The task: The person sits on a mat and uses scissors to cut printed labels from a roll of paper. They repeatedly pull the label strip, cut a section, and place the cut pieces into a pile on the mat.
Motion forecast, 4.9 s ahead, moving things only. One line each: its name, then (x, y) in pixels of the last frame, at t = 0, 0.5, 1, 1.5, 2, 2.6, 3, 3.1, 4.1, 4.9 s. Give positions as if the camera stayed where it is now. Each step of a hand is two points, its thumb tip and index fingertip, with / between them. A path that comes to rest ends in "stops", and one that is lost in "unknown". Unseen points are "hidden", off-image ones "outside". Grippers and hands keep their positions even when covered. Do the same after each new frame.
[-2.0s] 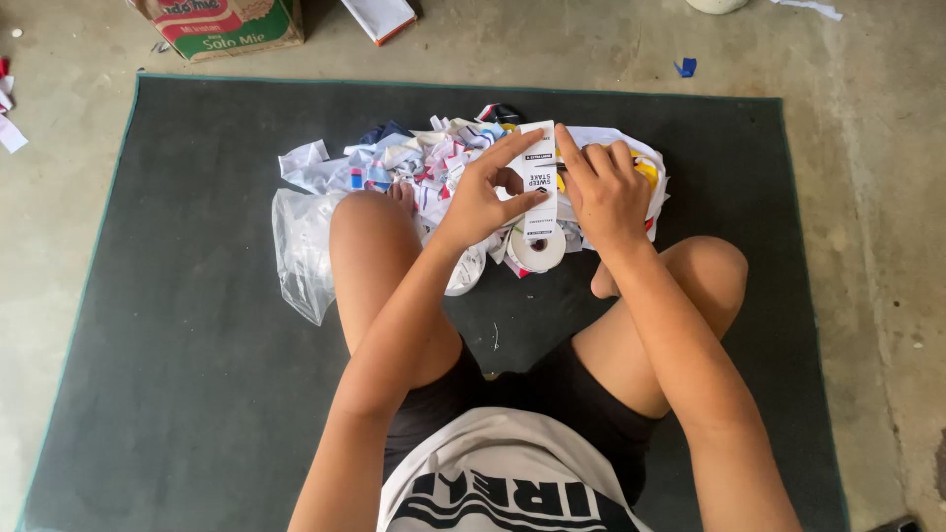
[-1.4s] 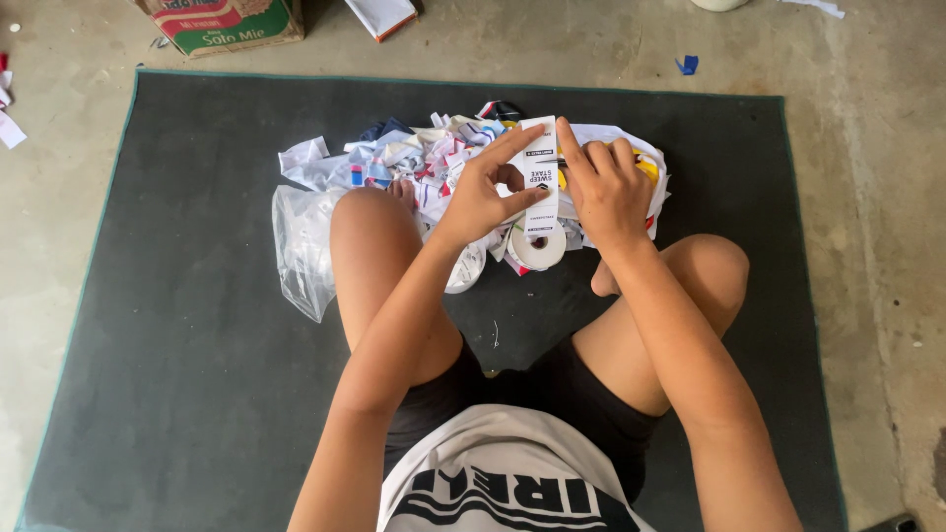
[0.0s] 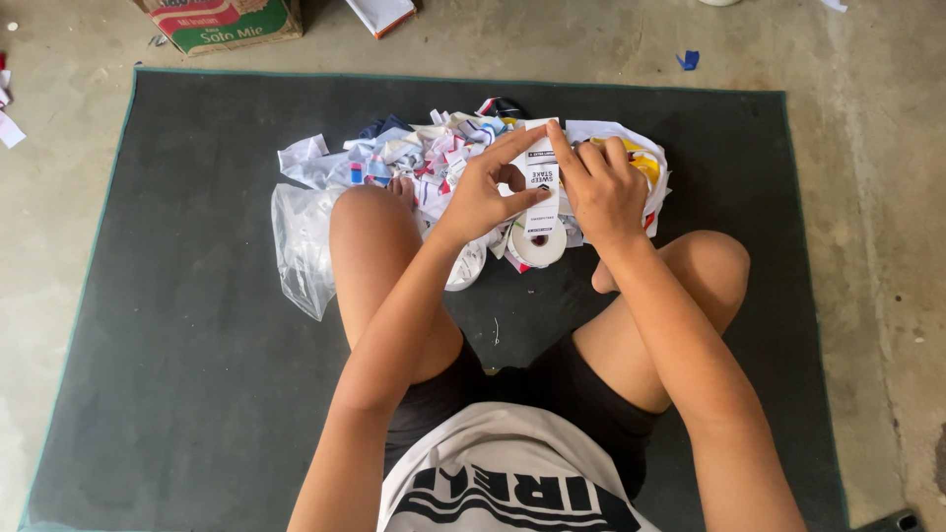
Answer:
small black thread snips: hidden hidden hidden hidden hidden (591, 153) (588, 155) (588, 155) (639, 146) (644, 148)
white printed label strip: (541, 170) (541, 170) (542, 169) (543, 170) (542, 167) (544, 144) (552, 153) (551, 153) (566, 182) (561, 181)
left hand: (548, 194)/(545, 126) (547, 193)/(545, 125) (549, 195)/(546, 126) (548, 196)/(546, 130) (549, 197)/(546, 128) (546, 199)/(546, 130) (549, 205)/(556, 139) (548, 206)/(557, 140) (449, 232)/(442, 223) (457, 259)/(449, 244)
right hand: (569, 155)/(548, 125) (570, 154)/(550, 125) (569, 154)/(550, 124) (568, 158)/(548, 128) (569, 160)/(550, 130) (573, 163)/(565, 138) (568, 167)/(562, 149) (567, 168)/(562, 150) (614, 153)/(612, 145) (617, 149)/(617, 142)

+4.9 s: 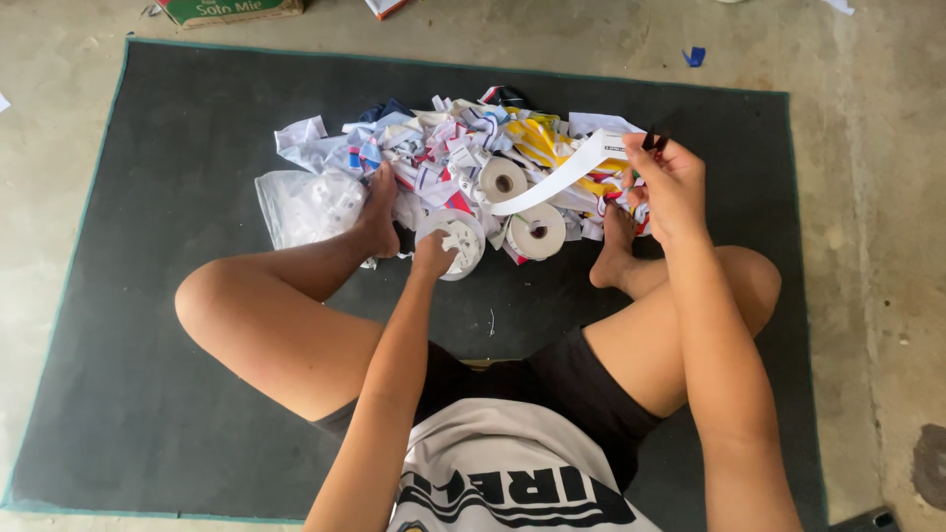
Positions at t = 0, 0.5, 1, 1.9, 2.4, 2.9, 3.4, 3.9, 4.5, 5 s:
small black thread snips: (653, 143) (622, 159) (600, 161) (588, 175) (581, 184) (585, 193) (580, 203) (594, 198) (591, 169) (588, 173)
white printed label strip: (568, 174) (571, 170) (564, 144) (547, 207) (546, 195) (548, 173) (545, 163) (530, 164) (526, 134) (535, 163)
left hand: (456, 249)/(448, 234) (569, 251)/(552, 154) (567, 162)/(566, 118) (535, 174)/(504, 130) (546, 170)/(553, 137) (533, 164)/(528, 121) (544, 176)/(535, 114) (527, 161)/(527, 127) (532, 152)/(526, 102) (537, 174)/(540, 128)
right hand: (627, 144)/(627, 136) (597, 170)/(593, 156) (577, 170)/(576, 159) (565, 216)/(561, 200) (561, 196)/(556, 184) (562, 205)/(556, 193) (555, 218)/(547, 205) (561, 217)/(553, 190) (574, 181)/(585, 177) (579, 185)/(586, 163)

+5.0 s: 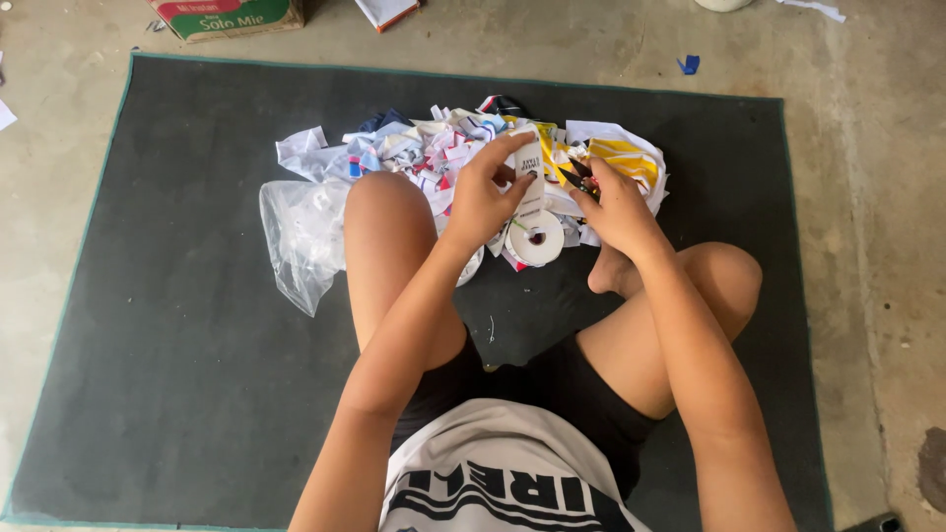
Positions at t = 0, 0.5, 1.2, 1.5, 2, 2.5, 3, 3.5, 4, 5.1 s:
white printed label strip: (528, 170) (538, 176) (545, 189) stops
left hand: (530, 180)/(531, 135) (535, 188)/(540, 138) (547, 196)/(551, 147) (544, 196)/(548, 146) (553, 196)/(558, 152) (553, 197)/(558, 155) (553, 194)/(557, 150) (555, 195)/(559, 149) (552, 193)/(555, 143) (551, 194)/(555, 143)
right hand: (572, 191)/(579, 170) (574, 181)/(577, 156) (575, 177)/(585, 157) stops

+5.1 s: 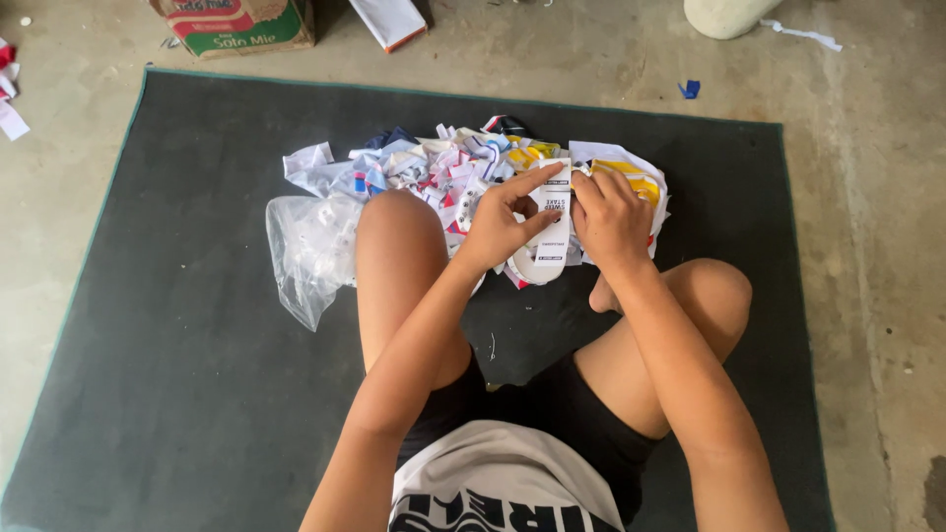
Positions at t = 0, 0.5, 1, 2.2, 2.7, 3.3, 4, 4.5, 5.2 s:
small black thread snips: hidden hidden hidden hidden hidden hidden (608, 176) (602, 181) (656, 164)
white printed label strip: (553, 211) (553, 213) (554, 213) (554, 216) (555, 216) (556, 215) (553, 165) (567, 172) (568, 191)
left hand: (555, 215)/(560, 165) (556, 215)/(561, 166) (556, 215)/(561, 164) (557, 216)/(562, 167) (558, 215)/(563, 168) (559, 215)/(565, 167) (553, 211)/(557, 157) (560, 217)/(563, 158) (450, 199)/(449, 202)
right hand: (580, 193)/(574, 179) (581, 190)/(575, 178) (580, 190)/(575, 178) (581, 188)/(574, 181) (580, 190)/(574, 181) (581, 191)/(575, 182) (593, 169)/(599, 161) (578, 191)/(570, 178) (624, 158)/(622, 152)

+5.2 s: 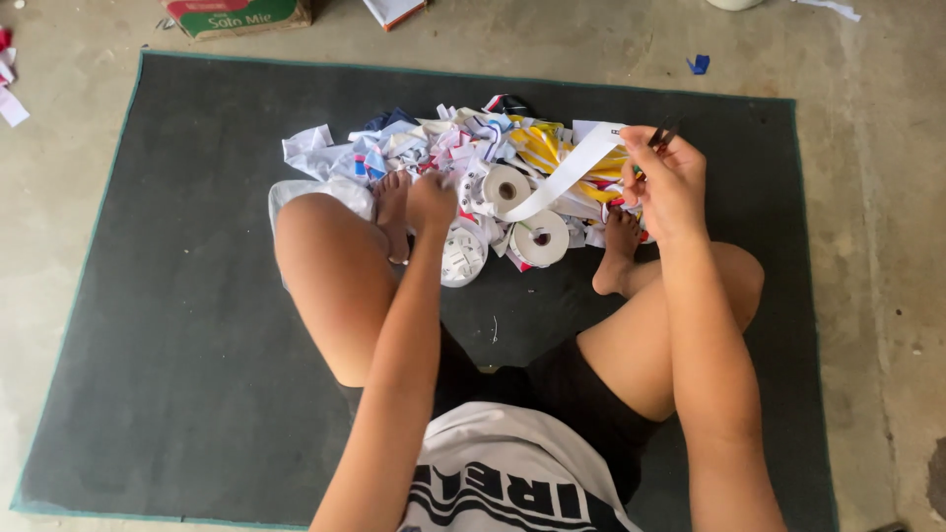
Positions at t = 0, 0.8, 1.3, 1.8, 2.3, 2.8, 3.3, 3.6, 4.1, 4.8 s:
small black thread snips: (659, 140) (647, 139) (607, 162) (569, 197) (589, 164) (598, 162) (591, 167) (585, 171) (589, 189) (592, 156)
white printed label strip: (569, 170) (564, 174) (547, 180) (530, 151) (517, 156) (544, 168) (546, 175) stops
left hand: (451, 181)/(450, 184) (442, 242)/(416, 229) (548, 158)/(537, 119) (526, 151)/(520, 102) (514, 155)/(510, 105) (547, 190)/(545, 123) (547, 190)/(540, 117) (545, 190)/(541, 119) (542, 196)/(545, 138) (543, 190)/(541, 124)
right hand: (626, 135)/(624, 129) (614, 135)/(613, 131) (577, 171)/(577, 164) (545, 212)/(540, 199) (572, 183)/(582, 152) (595, 169)/(596, 144) (585, 174)/(600, 150) (580, 179)/(594, 158) (590, 202)/(593, 188) (605, 175)/(605, 145)

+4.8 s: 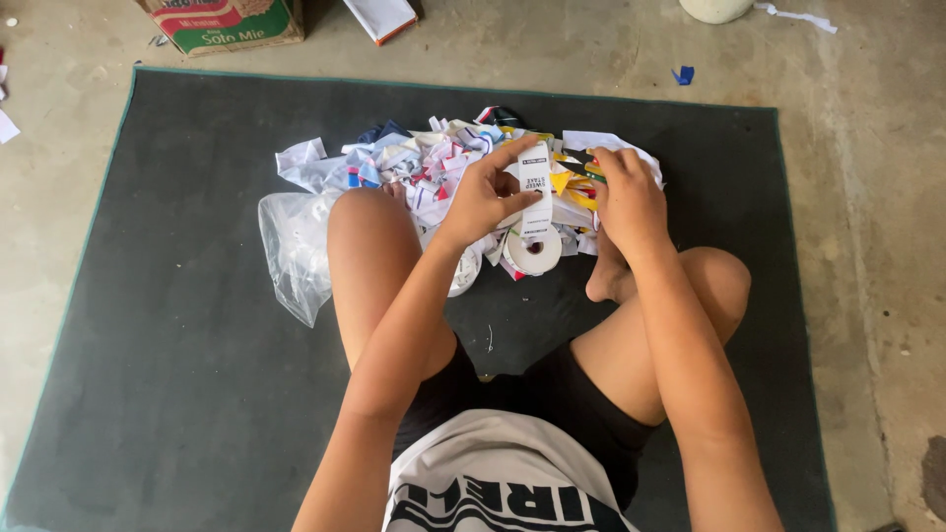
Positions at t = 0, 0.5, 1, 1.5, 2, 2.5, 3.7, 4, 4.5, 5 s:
small black thread snips: (584, 166) (575, 166) (570, 174) (560, 174) stops
right hand: (597, 184)/(596, 155) (579, 177)/(583, 144) (568, 183)/(579, 143) (573, 178)/(567, 148) (560, 181)/(562, 152) (570, 180)/(559, 159) (575, 173)/(566, 165) stops

